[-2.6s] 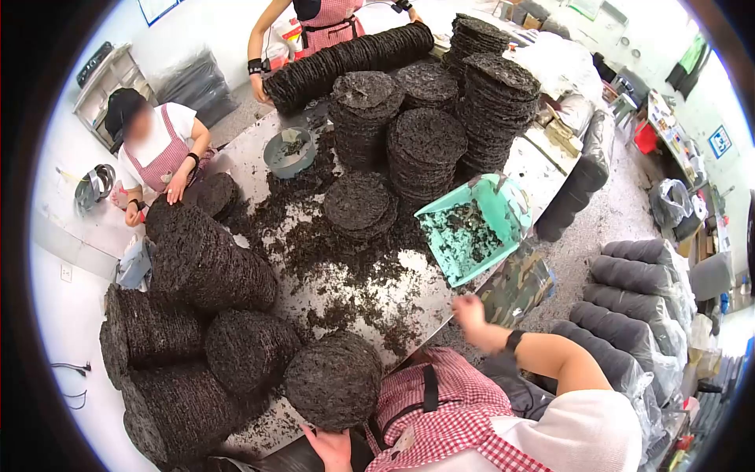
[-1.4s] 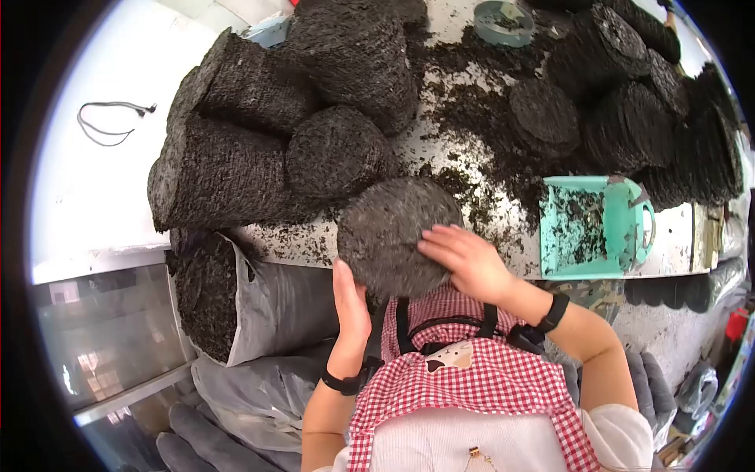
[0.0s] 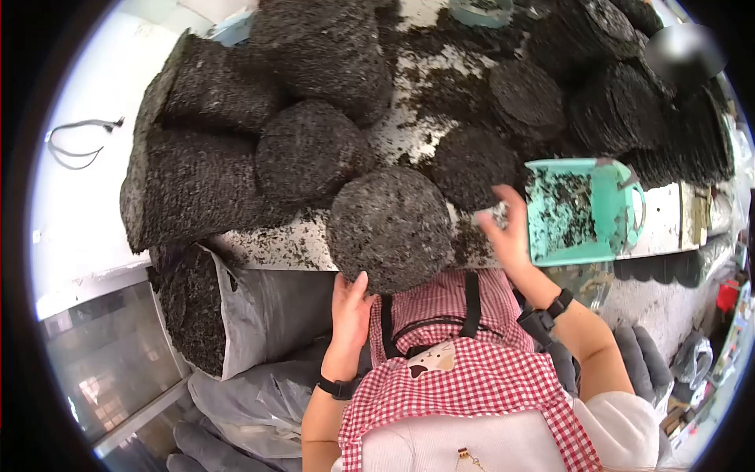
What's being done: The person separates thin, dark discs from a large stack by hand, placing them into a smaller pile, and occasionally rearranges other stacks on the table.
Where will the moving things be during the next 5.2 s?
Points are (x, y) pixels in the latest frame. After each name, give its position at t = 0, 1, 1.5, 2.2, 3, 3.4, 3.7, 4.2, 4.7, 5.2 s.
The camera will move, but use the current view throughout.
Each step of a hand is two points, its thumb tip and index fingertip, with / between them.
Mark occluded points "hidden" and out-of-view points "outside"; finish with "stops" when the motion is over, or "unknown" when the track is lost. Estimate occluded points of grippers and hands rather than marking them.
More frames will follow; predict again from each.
stack of dark seaweed discs: (389, 229) (391, 230) (391, 229) (412, 231) (477, 258) (412, 215) (385, 215) (359, 221) (362, 230) (370, 238)
thin dark seaweed disc: hidden hidden hidden hidden hidden hidden (388, 211) (484, 141) (476, 154) hidden
thin dark seaweed disc: hidden hidden hidden hidden hidden hidden hidden hidden (362, 227) (467, 141)
left hand: (363, 275)/(356, 261) (378, 285)/(356, 257) (381, 279)/(360, 253) (385, 274)/(378, 256) (454, 284)/(445, 265) (397, 270)/(383, 249) (408, 279)/(384, 242) (374, 284)/(352, 249) (393, 281)/(382, 255) (401, 296)/(398, 276)
right hand: (479, 221)/(499, 190) (511, 176)/(532, 171) (413, 180)/(414, 173) (567, 195)/(563, 191) (533, 224)/(534, 221) (545, 231)/(544, 216) (420, 279)/(424, 240) (509, 166)/(509, 158) (407, 285)/(393, 253) (511, 174)/(508, 166)

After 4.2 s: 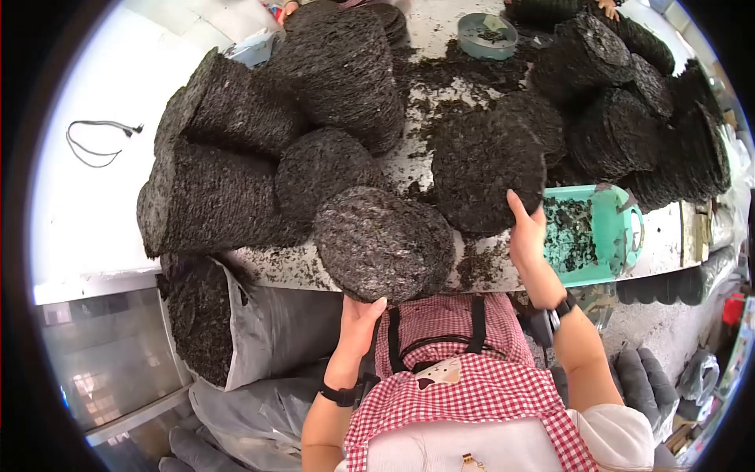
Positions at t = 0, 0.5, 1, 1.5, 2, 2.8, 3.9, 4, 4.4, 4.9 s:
stack of dark seaweed discs: (373, 243) (376, 251) (382, 259) (382, 256) (378, 258) (414, 244) (415, 235) (415, 236) (399, 255) (409, 252)
thin dark seaweed disc: hidden (376, 249) (473, 172) (486, 186) hidden hidden hidden hidden hidden hidden
thin dark seaweed disc: hidden hidden hidden hidden hidden hidden hidden (418, 233) (477, 189) (496, 187)
left hand: (385, 301)/(365, 269) (403, 299)/(393, 275) (410, 314)/(407, 296) (419, 305)/(409, 282) (394, 303)/(403, 291) (384, 291)/(400, 268) (424, 290)/(417, 262) (424, 296)/(416, 266) (415, 311)/(401, 279) (428, 310)/(413, 277)
right hand: (511, 195)/(512, 186) (416, 303)/(404, 273) (512, 202)/(510, 194) (431, 302)/(413, 278) (467, 247)/(462, 229) (453, 292)/(445, 249) (444, 294)/(439, 255) (447, 297)/(439, 260) (520, 220)/(515, 213) (443, 312)/(438, 276)

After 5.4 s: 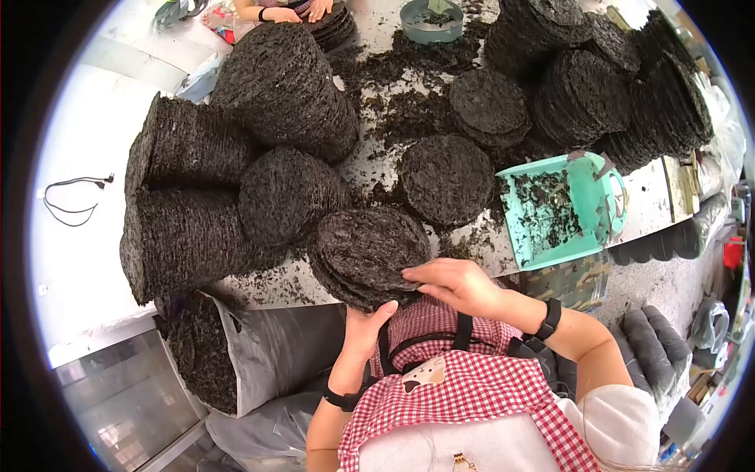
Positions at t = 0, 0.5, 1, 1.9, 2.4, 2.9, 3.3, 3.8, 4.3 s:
stack of dark seaweed discs: (368, 257) (368, 264) (359, 275) (375, 260) (376, 258) (375, 263) (375, 257) (374, 258) (382, 252)
thin dark seaweed disc: hidden (372, 257) (374, 236) (443, 176) hidden hidden hidden hidden hidden
thin dark seaweed disc: hidden hidden hidden hidden hidden hidden hidden (375, 257) (449, 172)
left hand: (394, 300)/(375, 276) (374, 313)/(361, 288) (377, 307)/(366, 283) (402, 315)/(383, 280) (401, 309)/(384, 278) (394, 314)/(377, 283) (402, 312)/(383, 275) (399, 311)/(373, 274) (372, 286)/(342, 274)
right hand: (423, 289)/(412, 272) (467, 224)/(476, 201) (435, 271)/(426, 249) (414, 304)/(405, 279) (420, 307)/(405, 278) (497, 191)/(514, 176) (416, 307)/(404, 281) (505, 192)/(513, 183) (477, 195)/(482, 183)

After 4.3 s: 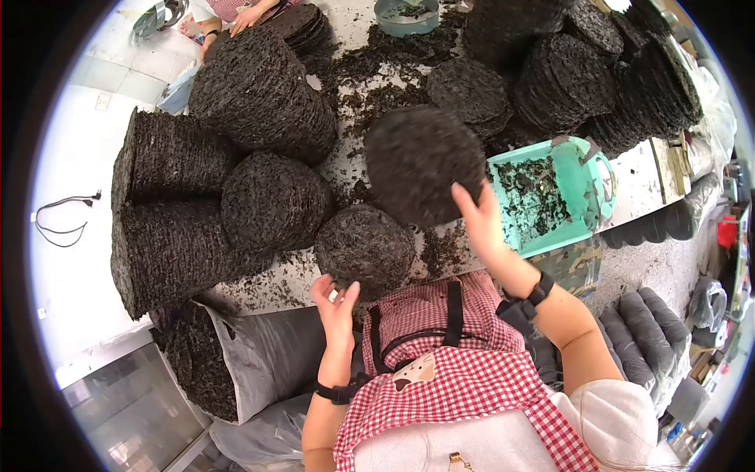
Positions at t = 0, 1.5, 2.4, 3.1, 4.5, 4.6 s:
stack of dark seaweed discs: (365, 250) (358, 245) (354, 255) (340, 258) (338, 245) (339, 245)
thin dark seaweed disc: hidden hidden (355, 254) (386, 187) (417, 155) hidden
left hand: (356, 286)/(326, 276) (343, 287)/(333, 284) (398, 312)/(355, 274) (380, 305)/(347, 277) (390, 305)/(373, 280) (390, 307)/(372, 281)
right hand: (456, 187)/(461, 175) (418, 274)/(412, 257) (394, 314)/(380, 258) (443, 204)/(441, 187) (392, 296)/(390, 287) (392, 298)/(390, 288)

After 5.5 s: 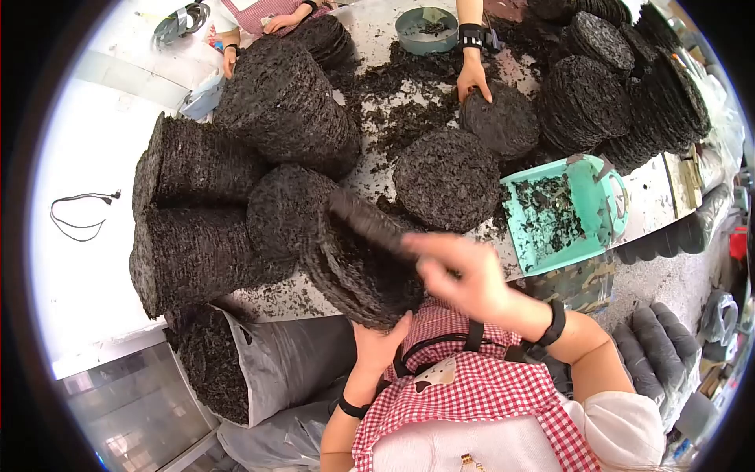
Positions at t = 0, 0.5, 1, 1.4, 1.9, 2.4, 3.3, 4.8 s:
stack of dark seaweed discs: (357, 269) (373, 260) (360, 257) (345, 258) (333, 272) (353, 258) (368, 238) (379, 254)
left hand: (408, 316)/(389, 290) (407, 319)/(389, 292) (405, 312)/(359, 275) (368, 309)/(345, 275) (357, 317)/(338, 281) (389, 315)/(363, 275) (367, 276)/(353, 251) (431, 230)/(415, 220)
right hand: (426, 265)/(418, 246) (420, 311)/(406, 276) (420, 307)/(403, 273) (474, 210)/(494, 179) (375, 310)/(373, 279) (392, 333)/(377, 284) (470, 213)/(462, 194) (534, 155)/(521, 159)

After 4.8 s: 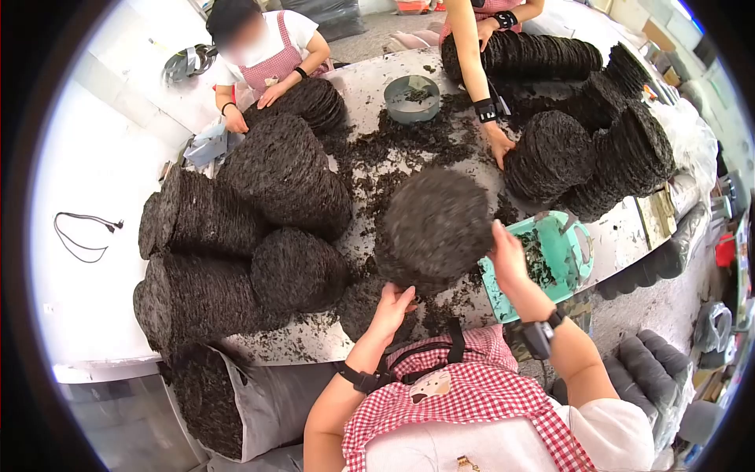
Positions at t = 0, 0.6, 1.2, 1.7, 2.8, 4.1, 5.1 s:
stack of dark seaweed discs: (368, 309) (379, 316) (373, 325) (331, 317) (344, 302) (350, 295) (464, 146)
small pile of dark seaweed discs: (419, 257) (419, 257) (419, 257) (419, 257) (419, 257) (419, 257) (533, 108)
thin dark seaweed disc: (438, 224) (405, 250) (405, 250) hidden hidden hidden hidden
left hand: (412, 289)/(399, 280) (361, 324)/(333, 325) (360, 338)/(341, 328) (367, 353)/(351, 323) (378, 349)/(360, 315) (386, 332)/(352, 301) (471, 185)/(452, 169)
right hand: (497, 223)/(488, 225) (448, 291)/(452, 261) (425, 307)/(412, 279) (371, 356)/(355, 314) (384, 360)/(381, 327) (434, 283)/(437, 242) (531, 132)/(532, 106)

